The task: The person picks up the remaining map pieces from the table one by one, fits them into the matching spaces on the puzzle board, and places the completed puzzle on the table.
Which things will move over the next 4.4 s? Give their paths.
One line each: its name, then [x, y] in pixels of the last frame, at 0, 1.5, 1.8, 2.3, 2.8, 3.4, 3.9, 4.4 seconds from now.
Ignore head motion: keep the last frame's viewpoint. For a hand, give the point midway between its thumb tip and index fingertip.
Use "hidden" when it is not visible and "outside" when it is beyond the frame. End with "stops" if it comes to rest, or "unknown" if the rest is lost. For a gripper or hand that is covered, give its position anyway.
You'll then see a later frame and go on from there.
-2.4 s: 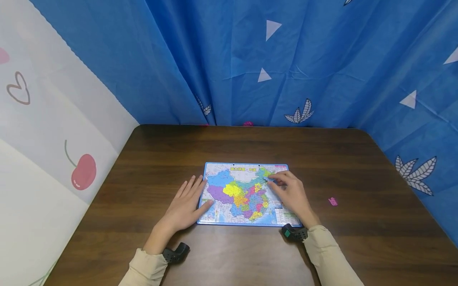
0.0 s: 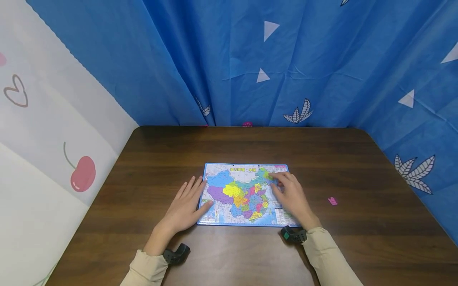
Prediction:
right hand: [270, 182] [270, 183] [268, 185] [267, 186] [269, 188] [280, 186] [288, 188] [298, 187]

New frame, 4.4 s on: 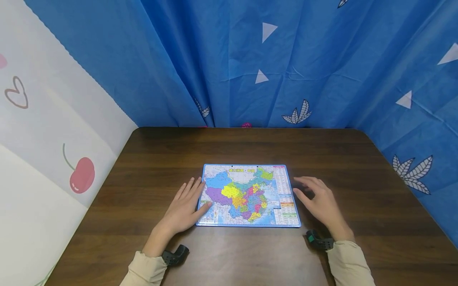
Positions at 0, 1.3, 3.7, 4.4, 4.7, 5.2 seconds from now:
small pink map piece: hidden hidden [320, 192] [316, 189] [314, 187] [309, 185]
right hand: [297, 188] [323, 190] [324, 195] [321, 191] [319, 190] [314, 188]

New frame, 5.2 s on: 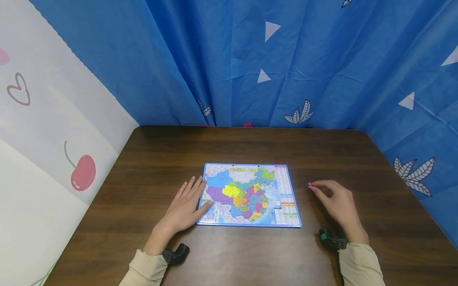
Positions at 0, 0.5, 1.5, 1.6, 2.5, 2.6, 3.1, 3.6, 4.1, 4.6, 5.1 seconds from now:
small pink map piece: [311, 185] [304, 184] [292, 181] [291, 181] [280, 182] [278, 182] [272, 184] [267, 185] [264, 186] stops
right hand: [315, 189] [309, 187] [295, 185] [293, 184] [281, 185] [279, 186] [273, 187] [270, 188] [266, 189] stops

